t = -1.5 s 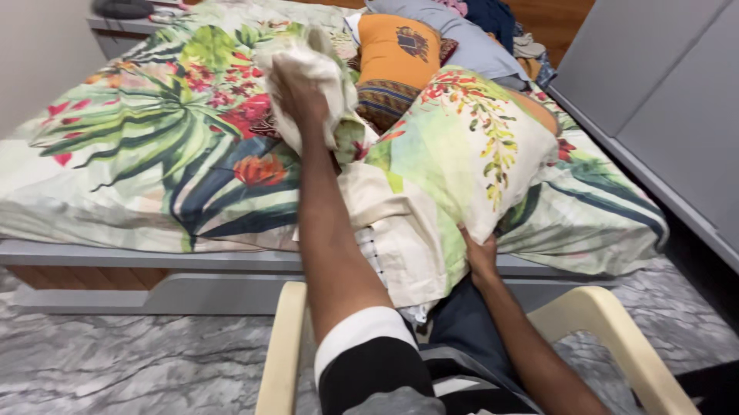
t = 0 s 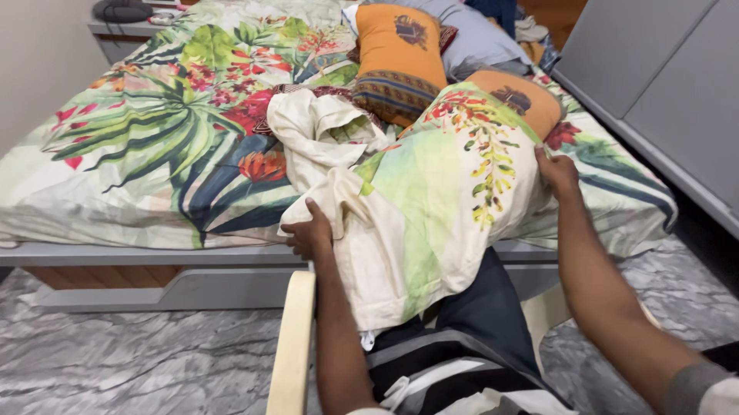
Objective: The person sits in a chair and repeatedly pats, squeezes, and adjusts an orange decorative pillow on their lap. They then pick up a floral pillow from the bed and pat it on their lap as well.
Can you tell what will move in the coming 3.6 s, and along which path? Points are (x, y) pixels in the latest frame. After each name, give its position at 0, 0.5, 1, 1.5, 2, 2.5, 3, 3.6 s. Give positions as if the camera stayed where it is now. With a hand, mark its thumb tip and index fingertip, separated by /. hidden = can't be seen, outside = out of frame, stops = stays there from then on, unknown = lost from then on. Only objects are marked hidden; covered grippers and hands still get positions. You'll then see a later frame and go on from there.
floral pillowcase: (427, 202) (443, 200) (448, 188) (452, 204) (452, 206) (461, 196) (480, 190) (495, 186)
white checked pillow: (367, 339) (342, 250) (344, 221) (359, 221) (361, 223) (377, 164) (392, 129) (383, 170)
left hand: (308, 203)/(279, 233) (280, 159)/(302, 183) (299, 123)/(311, 126) (350, 115)/(334, 114) (360, 117)/(342, 132) (342, 122)/(335, 127) (342, 81)/(342, 87) (321, 90)/(322, 97)
right hand: (533, 148)/(546, 165) (582, 157)/(586, 174) (589, 191)/(616, 202) (386, 166)/(395, 141) (356, 161)/(368, 134) (443, 113)/(456, 113) (403, 194)/(437, 149) (429, 234)/(444, 244)

